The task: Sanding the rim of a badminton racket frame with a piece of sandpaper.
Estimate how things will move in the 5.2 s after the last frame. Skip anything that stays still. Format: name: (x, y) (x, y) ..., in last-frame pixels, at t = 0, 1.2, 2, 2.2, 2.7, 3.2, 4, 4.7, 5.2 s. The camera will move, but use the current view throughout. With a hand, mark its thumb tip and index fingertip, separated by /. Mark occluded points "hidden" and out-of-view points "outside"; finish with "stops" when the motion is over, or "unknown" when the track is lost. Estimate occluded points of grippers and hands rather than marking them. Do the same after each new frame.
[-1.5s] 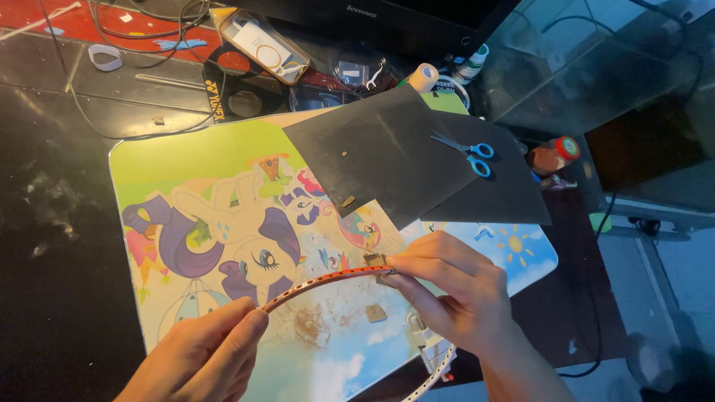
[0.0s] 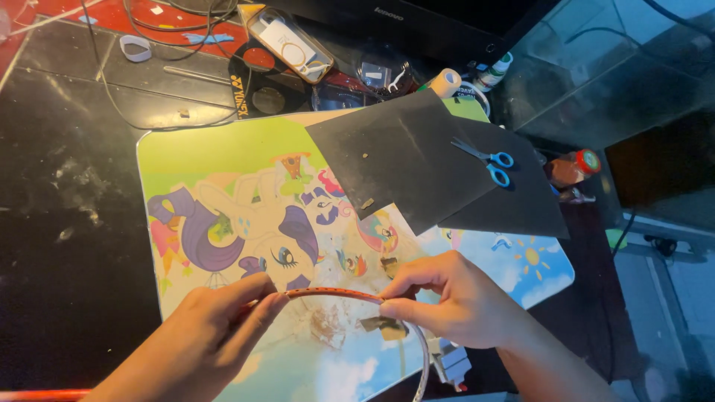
red and white badminton racket frame: (333, 291) (324, 282) (339, 284) (342, 287) (343, 289) (337, 275) (341, 269) (356, 259) (353, 269)
small folded sandpaper piece: (385, 301) (375, 292) (372, 296) (374, 298) (379, 302) (378, 292) (378, 278) (397, 261) (397, 276)
left hand: (278, 308)/(268, 319) (287, 294)/(282, 298) (304, 294)/(297, 299) (325, 300)/(312, 302) (308, 299)/(306, 301) (299, 291)/(293, 295) (307, 279)/(294, 283) (331, 272)/(308, 273) (321, 285)/(307, 278)
right hand: (389, 314)/(382, 310) (368, 304)/(367, 298) (372, 303)/(375, 289) (365, 302)/(368, 287) (380, 310)/(385, 296) (369, 292)/(374, 279) (379, 290)/(382, 277) (398, 272)/(394, 254) (409, 273)/(397, 261)

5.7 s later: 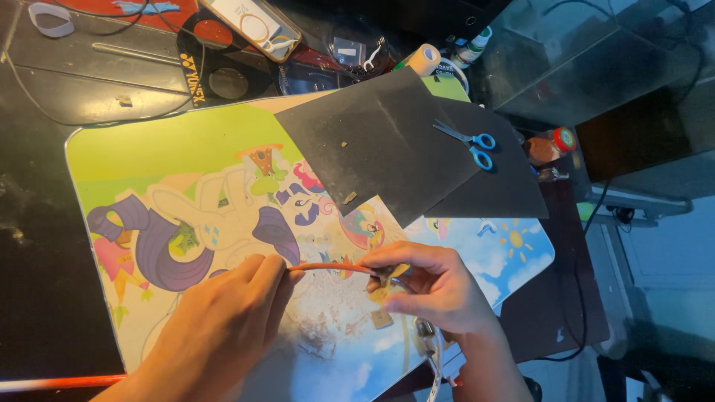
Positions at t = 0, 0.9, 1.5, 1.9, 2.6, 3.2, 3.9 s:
red and white badminton racket frame: (331, 266) (328, 271) (329, 271) (332, 271) (323, 281) (318, 281) (316, 260)
small folded sandpaper piece: (390, 275) (366, 263) (366, 269) (381, 273) (362, 286) (352, 277) (382, 248)
left hand: (293, 289)/(274, 284) (293, 294)/(278, 288) (283, 300)/(279, 284) (283, 298)/(276, 288) (280, 305)/(277, 290) (290, 300)/(271, 298) (283, 282)/(260, 280)
right hand: (389, 305)/(372, 262) (382, 265)/(360, 251) (379, 295)/(373, 278) (384, 296)/(380, 271) (361, 294)/(359, 286) (342, 292)/(343, 283) (362, 257)/(362, 249)

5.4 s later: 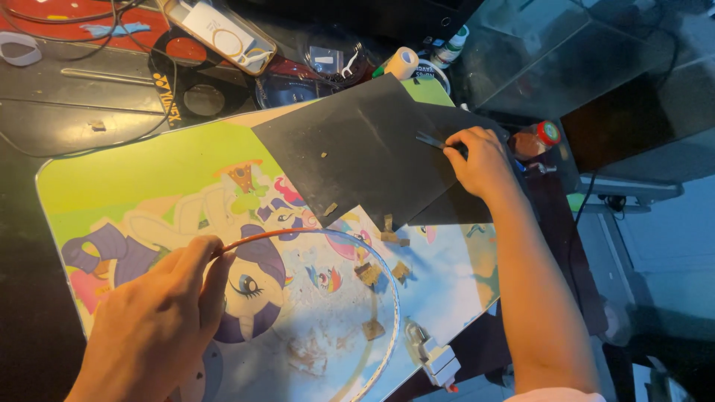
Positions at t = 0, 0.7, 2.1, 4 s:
red and white badminton racket frame: (285, 231) (288, 232) (251, 235) (266, 221)
blue-handled scissors: (447, 147) (469, 226) (427, 242) (419, 217)
left hand: (235, 260)/(214, 251) (240, 264)/(221, 258) (301, 197)/(312, 184) (229, 245)/(218, 243)
right hand: (447, 152)/(452, 144) (454, 249)/(468, 222) (400, 245)/(402, 217) unknown

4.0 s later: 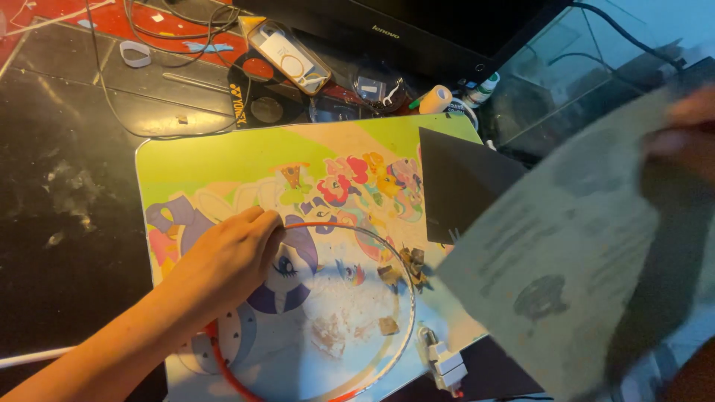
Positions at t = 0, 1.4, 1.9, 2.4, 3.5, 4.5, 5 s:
red and white badminton racket frame: (313, 224) (320, 270) (322, 276) (328, 288) (333, 296) (335, 299) (339, 305)
large sandpaper sheet with notched corner: hidden (383, 318) (387, 326) (398, 330) (403, 338) (399, 347) (413, 354)
left hand: (282, 239)/(272, 236) (291, 299)/(288, 284) (289, 302)/(291, 287) (289, 316)/(296, 293) (294, 324)/(305, 296) (298, 329)/(305, 301) (298, 331)/(311, 300)

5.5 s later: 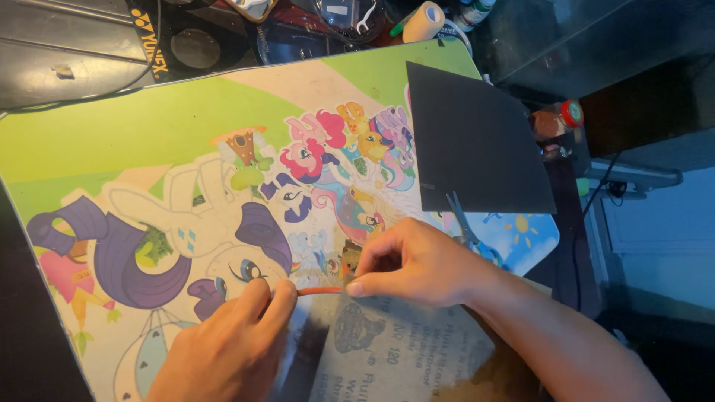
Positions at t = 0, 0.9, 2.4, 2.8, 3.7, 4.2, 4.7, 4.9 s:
large sandpaper sheet with notched corner: (411, 352) (421, 353) (420, 358) (423, 358) (427, 363) (433, 364) (442, 362) (432, 365)
right hand: (359, 295)/(365, 294) (358, 295)/(366, 296) (365, 301)/(376, 297) (370, 300)/(381, 299) (379, 301)/(388, 298) (381, 297)/(393, 294) (392, 298)/(403, 299) (378, 302)/(389, 300)

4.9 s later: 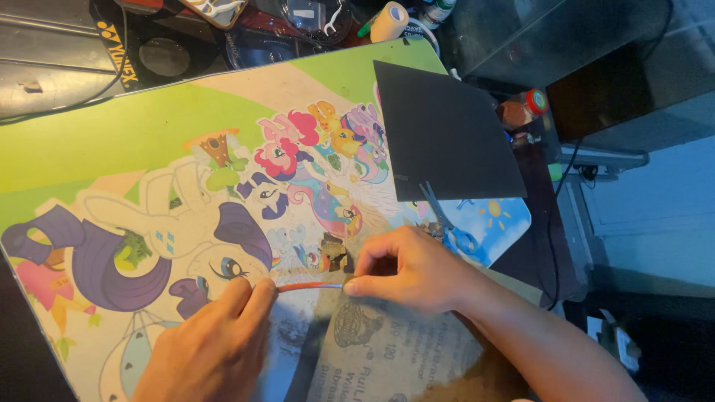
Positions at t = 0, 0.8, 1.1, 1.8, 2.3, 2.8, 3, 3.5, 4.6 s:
red and white badminton racket frame: (309, 286) (315, 288) (316, 289) (321, 300) (320, 297) (311, 256) (311, 251) stops
large sandpaper sheet with notched corner: (411, 349) (425, 352) (427, 350) (433, 343) (431, 335) (434, 334) (427, 339) (393, 336) (382, 337)
left hand: (262, 325)/(271, 284) (263, 326)/(273, 286) (261, 328)/(266, 294) (268, 324)/(262, 297) (267, 323)/(262, 294) (241, 290)/(236, 267) (240, 283)/(232, 261) (247, 293)/(250, 251) (235, 295)/(246, 255)
right hand: (356, 292)/(368, 291) (373, 297)/(385, 298) (373, 299)/(382, 299) (380, 307)/(388, 305) (386, 302)/(392, 300) (431, 290)/(440, 289) (414, 285)/(417, 284) (378, 269)/(395, 263) (378, 264)/(396, 263)

